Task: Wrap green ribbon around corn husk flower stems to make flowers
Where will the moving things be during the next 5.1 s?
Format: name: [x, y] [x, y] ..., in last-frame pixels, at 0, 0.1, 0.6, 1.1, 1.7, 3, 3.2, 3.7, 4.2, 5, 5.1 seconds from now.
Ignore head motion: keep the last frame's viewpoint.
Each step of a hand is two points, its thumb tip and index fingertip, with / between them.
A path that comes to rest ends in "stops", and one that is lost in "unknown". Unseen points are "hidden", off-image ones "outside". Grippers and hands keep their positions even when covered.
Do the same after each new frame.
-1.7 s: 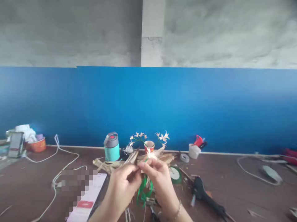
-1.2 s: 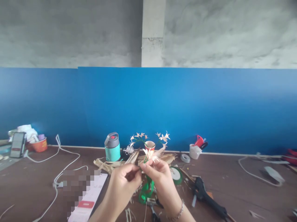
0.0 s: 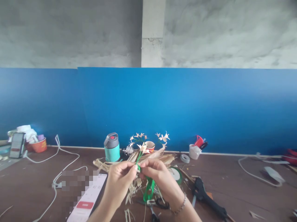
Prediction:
corn husk flower sprig: [141, 154] [142, 154] [148, 161] [150, 160] [149, 160] [142, 155] [140, 154] [140, 154] [147, 159] [150, 160] [151, 159]
left hand: [138, 166]/[140, 174] [139, 167]/[139, 176] [141, 173]/[140, 180] [143, 170]/[141, 182] [136, 170]/[139, 174] [139, 166]/[137, 173] [138, 163]/[138, 171] [138, 164]/[138, 172] [146, 170]/[145, 182] [145, 169]/[147, 178] [145, 169]/[148, 171]
right hand: [141, 168]/[140, 169] [140, 166]/[138, 163] [139, 167]/[140, 166] [143, 167]/[144, 171] [139, 165]/[139, 170] [142, 170]/[139, 172] [141, 169]/[140, 174] [138, 170]/[141, 175] [142, 164]/[147, 174] [146, 166]/[149, 170] [145, 164]/[149, 170]

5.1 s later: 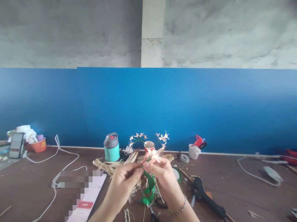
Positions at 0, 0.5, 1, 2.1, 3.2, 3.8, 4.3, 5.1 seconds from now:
corn husk flower sprig: [150, 158] [149, 160] [147, 157] [148, 156] [142, 152] [147, 158] [147, 157] [138, 152]
green ribbon: [149, 187] [145, 191] [152, 188] [149, 184] [145, 185] [144, 188] [144, 186] [145, 190]
left hand: [144, 169]/[147, 170] [141, 171]/[143, 176] [144, 167]/[139, 180] [146, 167]/[146, 177] [139, 161]/[138, 169] [143, 174]/[140, 180] [143, 170]/[142, 174] [137, 161]/[130, 170]
right hand: [144, 164]/[148, 170] [142, 161]/[145, 169] [144, 164]/[146, 169] [144, 163]/[148, 166] [141, 165]/[140, 162] [141, 162]/[145, 171] [142, 161]/[144, 169] [138, 174]/[140, 175]

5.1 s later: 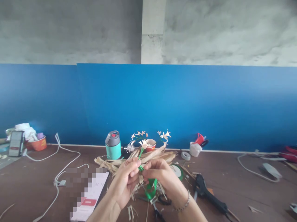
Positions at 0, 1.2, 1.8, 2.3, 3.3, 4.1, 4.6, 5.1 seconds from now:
corn husk flower sprig: [142, 150] [138, 151] [148, 159] [149, 156] [140, 151] [139, 151] [151, 159] [153, 158]
left hand: [142, 159]/[134, 168] [140, 159]/[136, 159] [150, 170]/[145, 159] [151, 165]/[145, 171] [142, 160]/[141, 161] [141, 159]/[138, 162] [152, 170]/[146, 173] [143, 167]/[143, 172]
right hand: [142, 172]/[144, 173] [144, 175]/[144, 174] [145, 164]/[147, 169] [145, 159]/[149, 168] [145, 169]/[144, 169] [144, 171]/[146, 170] [145, 163]/[144, 167] [145, 158]/[144, 162]

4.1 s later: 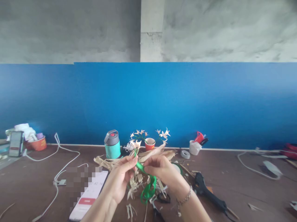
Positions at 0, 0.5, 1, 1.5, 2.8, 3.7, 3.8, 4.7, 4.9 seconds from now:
corn husk flower sprig: [136, 150] [149, 158] [151, 157] [131, 146] [139, 150] [149, 157] [149, 157] [149, 156] [148, 159]
green ribbon: [149, 187] [147, 191] [150, 191] [129, 179] [144, 190] [144, 192] [145, 193] [148, 193] [145, 199]
left hand: [139, 158]/[136, 161] [150, 169]/[144, 172] [141, 166]/[141, 172] [131, 152]/[128, 157] [140, 159]/[136, 163] [147, 168]/[141, 174] [146, 167]/[141, 173] [142, 166]/[144, 178] [139, 174]/[143, 180]
right hand: [142, 170]/[144, 169] [143, 162]/[142, 166] [142, 157]/[142, 161] [145, 181]/[141, 186] [136, 163]/[140, 168] [142, 160]/[146, 168] [142, 160]/[147, 168] [142, 158]/[149, 166] [141, 162]/[149, 166]

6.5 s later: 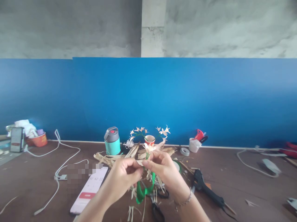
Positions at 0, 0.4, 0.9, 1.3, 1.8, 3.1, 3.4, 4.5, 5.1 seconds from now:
corn husk flower sprig: [148, 154] [148, 153] [151, 154] [152, 154] [148, 154] [136, 147] [135, 147] [144, 154] [146, 153]
green ribbon: [144, 191] [144, 192] [145, 192] [145, 193] [146, 190] [150, 185] [150, 184] [146, 186] [147, 187]
left hand: [143, 170]/[141, 177] [141, 166]/[134, 180] [141, 164]/[134, 178] [144, 163]/[143, 173] [149, 171]/[139, 174] [139, 155]/[134, 160] [139, 156]/[134, 161] [145, 167]/[141, 172] [146, 167]/[141, 172]
right hand: [142, 161]/[150, 166] [141, 160]/[150, 165] [143, 160]/[150, 167] [144, 159]/[147, 165] [140, 161]/[148, 165] [139, 163]/[143, 169] [139, 164]/[144, 171] [140, 158]/[145, 166] [142, 159]/[144, 164]

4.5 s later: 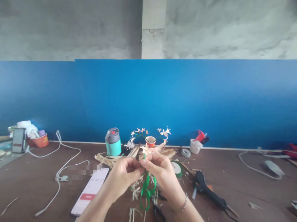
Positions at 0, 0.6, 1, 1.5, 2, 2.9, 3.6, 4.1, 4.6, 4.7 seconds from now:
corn husk flower sprig: [145, 155] [147, 154] [149, 153] [147, 153] [147, 150] [143, 147] [138, 145] [148, 150] [151, 151] [151, 151]
green ribbon: [148, 187] [149, 188] [148, 188] [148, 186] [149, 185] [150, 183] [149, 184] [151, 181] stops
left hand: [147, 168]/[142, 173] [147, 168]/[142, 173] [145, 165]/[143, 172] [144, 165]/[142, 171] [143, 163]/[142, 172] [141, 158]/[140, 163] [138, 153]/[135, 163] [145, 160]/[137, 169] [147, 165]/[141, 171] [147, 164]/[141, 172]
right hand: [141, 159]/[146, 167] [143, 160]/[145, 165] [142, 157]/[148, 165] [143, 160]/[144, 164] [142, 156]/[146, 162] [142, 158]/[141, 160] [139, 161]/[143, 170] [145, 156]/[143, 159] [146, 155]/[149, 162] [146, 155]/[149, 162]

